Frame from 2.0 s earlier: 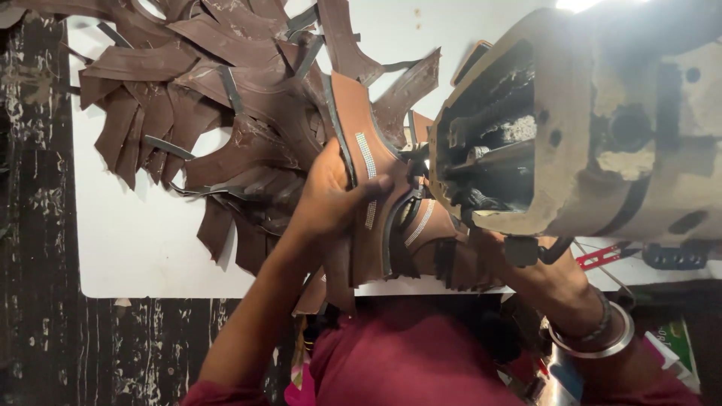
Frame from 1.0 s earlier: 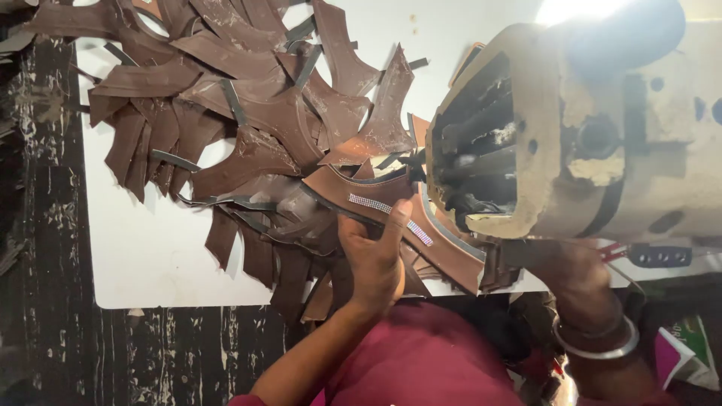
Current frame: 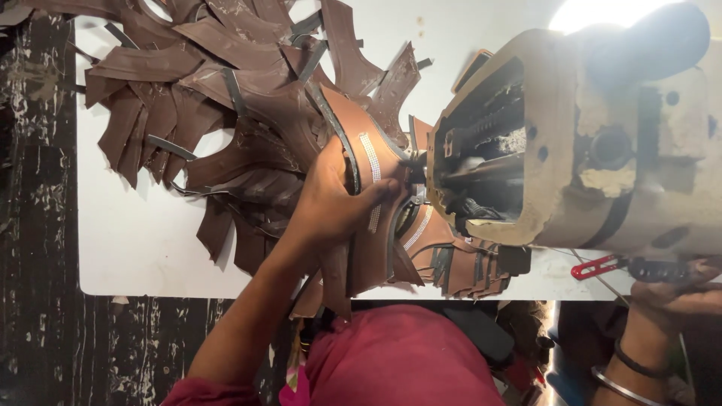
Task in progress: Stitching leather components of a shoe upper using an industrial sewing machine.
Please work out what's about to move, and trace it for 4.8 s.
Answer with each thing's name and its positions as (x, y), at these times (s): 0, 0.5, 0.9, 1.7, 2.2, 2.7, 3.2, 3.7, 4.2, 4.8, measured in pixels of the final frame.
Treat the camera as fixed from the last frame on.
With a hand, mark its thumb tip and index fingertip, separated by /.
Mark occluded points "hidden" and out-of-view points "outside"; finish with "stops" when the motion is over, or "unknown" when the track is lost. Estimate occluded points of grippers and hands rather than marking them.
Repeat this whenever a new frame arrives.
tan leather upper with rhinestone strip: (378, 189) (386, 196) (391, 206) (404, 158) (349, 161) (353, 224) (398, 250) (396, 248) (397, 243) (405, 204)
left hand: (391, 185)/(383, 151) (398, 191)/(379, 166) (401, 200)/(391, 173) (403, 208)/(398, 163) (404, 187)/(402, 171) (405, 247)/(415, 239) (396, 219)/(397, 197) (397, 213)/(399, 189) (400, 191)/(397, 162) (403, 225)/(390, 188)
right hand: (665, 253)/(677, 241) (466, 261)/(480, 230) (440, 266)/(440, 240) (428, 259)/(428, 232) (420, 266)/(422, 236) (416, 278)/(407, 260) (396, 311)/(397, 295) (398, 310)/(410, 301) (409, 303)/(418, 294) (431, 249)/(430, 236)

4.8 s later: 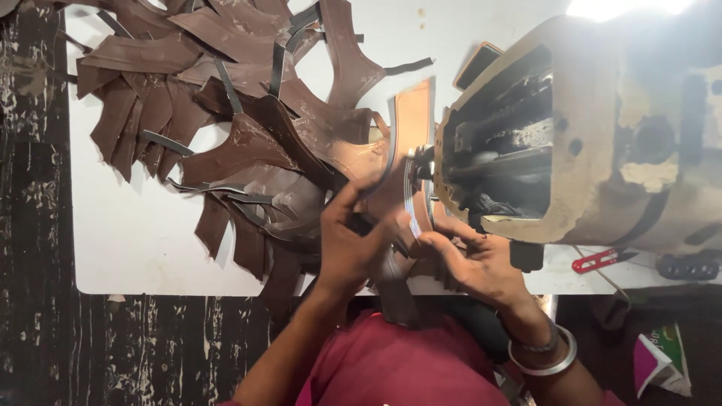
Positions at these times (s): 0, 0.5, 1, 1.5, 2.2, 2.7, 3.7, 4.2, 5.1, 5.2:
tan leather upper with rhinestone strip: (404, 197) (406, 164) (406, 107) (371, 134) stops
tan leather upper with rhinestone strip: (423, 240) (423, 240) (423, 240) (423, 240) (423, 240) (423, 240) (423, 240) (423, 240) (429, 239) (438, 239)
left hand: (403, 218)/(390, 180) (402, 221)/(394, 185) (406, 156)/(401, 118) (398, 218)/(340, 172) (438, 266)/(419, 217) (440, 262)/(422, 217) (439, 261)/(425, 212) (439, 262)/(424, 213) (441, 264)/(428, 226) (443, 273)/(436, 241)
right hand: (431, 242)/(430, 228) (411, 253)/(409, 252) (430, 211)/(442, 177) (434, 206)/(446, 184) (454, 238)/(457, 228) (466, 240)/(465, 247) (465, 236)/(463, 243) (465, 233)/(463, 234) (468, 235)/(468, 228) (465, 243)/(470, 232)

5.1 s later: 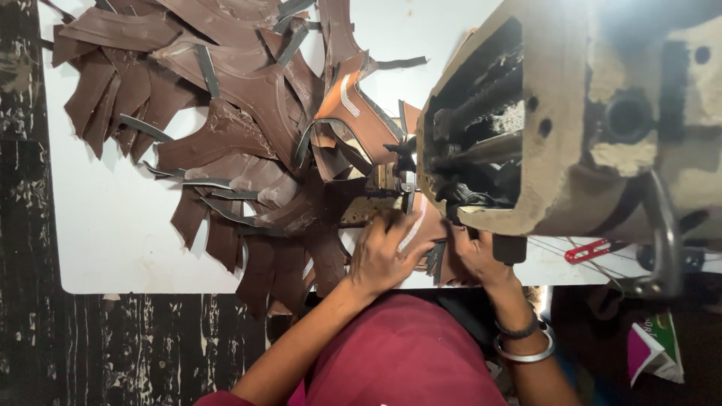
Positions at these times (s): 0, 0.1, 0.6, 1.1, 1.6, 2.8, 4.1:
tan leather upper with rhinestone strip: (421, 224) (429, 224) (404, 249) (395, 234) (397, 231) (396, 126) (363, 186)
left hand: (432, 248)/(417, 210) (432, 257)/(425, 224) (404, 230)/(390, 197) (389, 207)/(377, 169) (393, 204)/(367, 157) (392, 136)/(411, 96) (373, 180)/(376, 162)
right hand: (459, 219)/(459, 213) (456, 227)/(461, 217) (422, 261)/(430, 222) (420, 254)/(415, 219) (431, 268)/(431, 240) (430, 224)/(418, 186) (499, 225)/(489, 205)

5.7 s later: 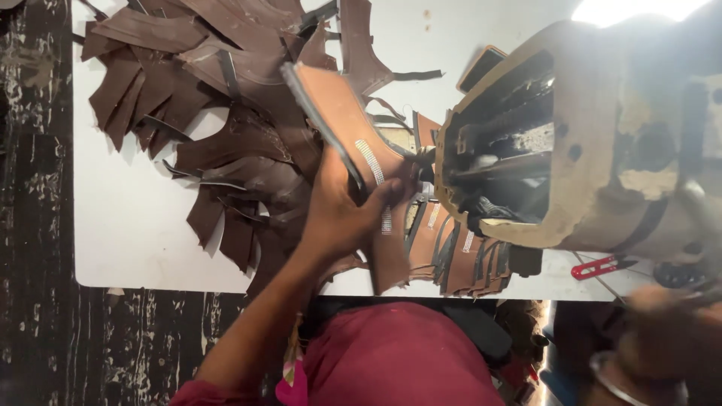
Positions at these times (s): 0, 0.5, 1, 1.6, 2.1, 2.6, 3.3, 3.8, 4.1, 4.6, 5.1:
tan leather upper with rhinestone strip: (381, 186) (386, 204) (396, 170) (422, 119) (313, 138) (378, 238) (396, 247) (398, 241) (408, 213) (414, 179) (416, 137)
left hand: (397, 187)/(373, 145) (414, 224)/(381, 192) (410, 218)/(389, 191) (409, 177)/(401, 135) (400, 173)/(399, 165) (444, 285)/(446, 281) (404, 189)/(405, 174) (400, 177)/(401, 156) (402, 220)/(398, 183) (407, 188)/(389, 150) (403, 198)/(397, 157)

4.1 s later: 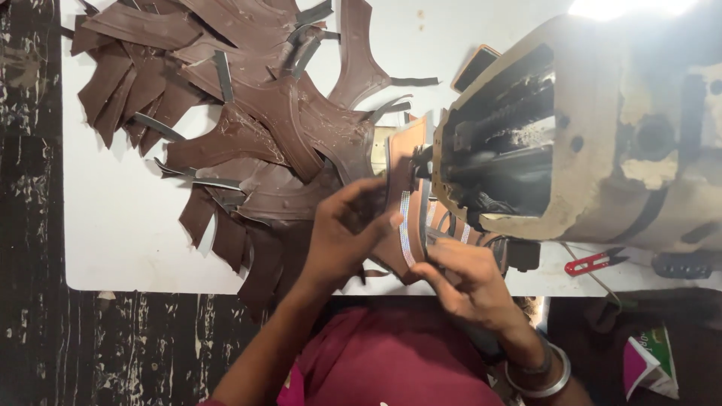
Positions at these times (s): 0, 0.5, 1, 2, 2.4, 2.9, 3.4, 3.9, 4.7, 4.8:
tan leather upper with rhinestone strip: (404, 214) (409, 180) (411, 138) (399, 129) stops
tan leather upper with rhinestone strip: (434, 242) (434, 242) (434, 242) (434, 242) (465, 286) (485, 303) (482, 282) (432, 283) (410, 263) (409, 260)
left hand: (399, 221)/(394, 185) (403, 190)/(384, 152) (399, 200)/(393, 159) (419, 257)/(394, 246) (445, 264)/(427, 253) (483, 288)/(471, 257) (465, 281)/(463, 258) (428, 265)/(426, 240) (401, 212)/(396, 183) (403, 210)/(394, 178)
right hand: (416, 270)/(431, 270) (423, 240)/(423, 238) (407, 253)/(401, 257) (526, 278)/(543, 252) (502, 269)/(508, 250) (480, 278)/(476, 272) (511, 283)/(528, 295) (437, 296)/(449, 264) (439, 289)/(438, 270) (440, 290)/(440, 271)

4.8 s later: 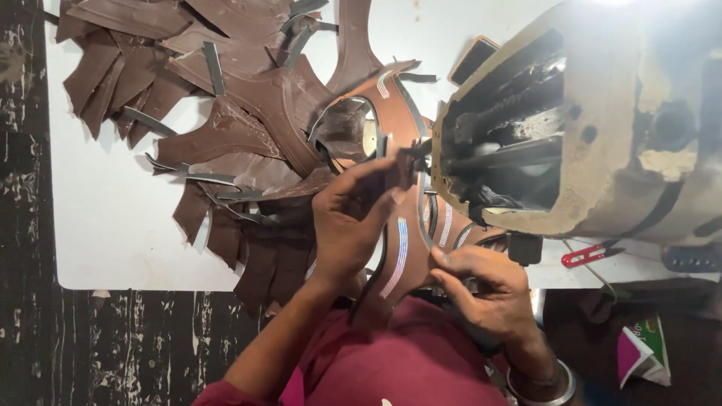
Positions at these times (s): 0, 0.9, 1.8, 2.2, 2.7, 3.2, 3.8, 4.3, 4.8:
tan leather upper with rhinestone strip: (404, 242) (407, 149) (377, 159) (378, 183) (389, 196) (384, 183) (377, 167) (378, 170) (376, 182)
left hand: (399, 195)/(389, 163) (405, 175)/(418, 125) (390, 159)/(377, 104) (386, 175)/(377, 141) (396, 192)/(399, 192) (392, 176)/(385, 156) (391, 163)/(383, 125) (391, 168)/(381, 131) (392, 178)/(382, 150)
right hand: (436, 275)/(436, 256) (440, 235)/(430, 208) (484, 236)/(469, 207) (494, 225)/(482, 197) (543, 242)/(540, 221) (578, 288)/(583, 270) (593, 296)/(605, 280) (596, 267)/(615, 252) (488, 253)/(517, 235)

